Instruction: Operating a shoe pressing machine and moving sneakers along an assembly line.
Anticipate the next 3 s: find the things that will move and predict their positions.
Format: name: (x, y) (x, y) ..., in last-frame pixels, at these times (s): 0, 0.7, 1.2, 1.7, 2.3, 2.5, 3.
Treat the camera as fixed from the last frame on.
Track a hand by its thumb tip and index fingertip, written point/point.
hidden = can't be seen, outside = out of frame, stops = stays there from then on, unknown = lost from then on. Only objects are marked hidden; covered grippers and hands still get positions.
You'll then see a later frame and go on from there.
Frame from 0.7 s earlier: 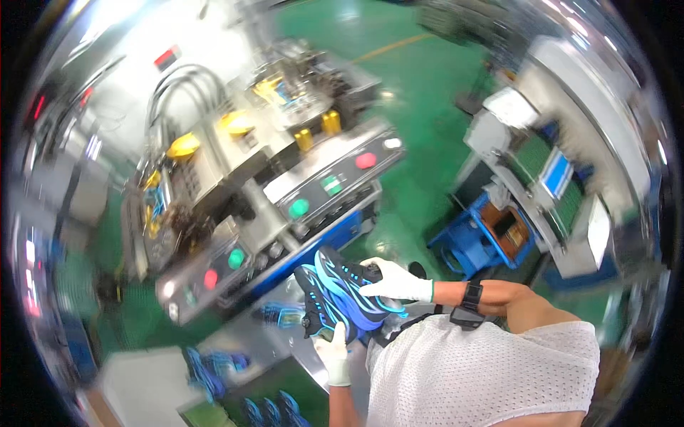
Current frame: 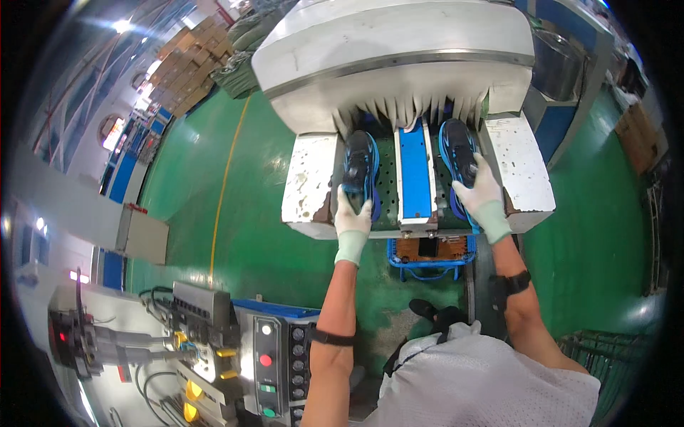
black and blue sneaker: (360, 171) (367, 128) stops
black and blue sneaker: (461, 162) (442, 135) stops
black and blue sneaker: hidden outside outside outside outside (292, 424) (254, 348)
left hand: (364, 200)/(336, 186) (367, 419)/(371, 419) outside outside outside outside (213, 347)/(207, 353)
right hand: (453, 181)/(473, 155) (383, 327)/(374, 317) (372, 341)/(366, 333) (352, 425)/(344, 420) outside (298, 414)/(300, 406) (268, 348)/(270, 338)

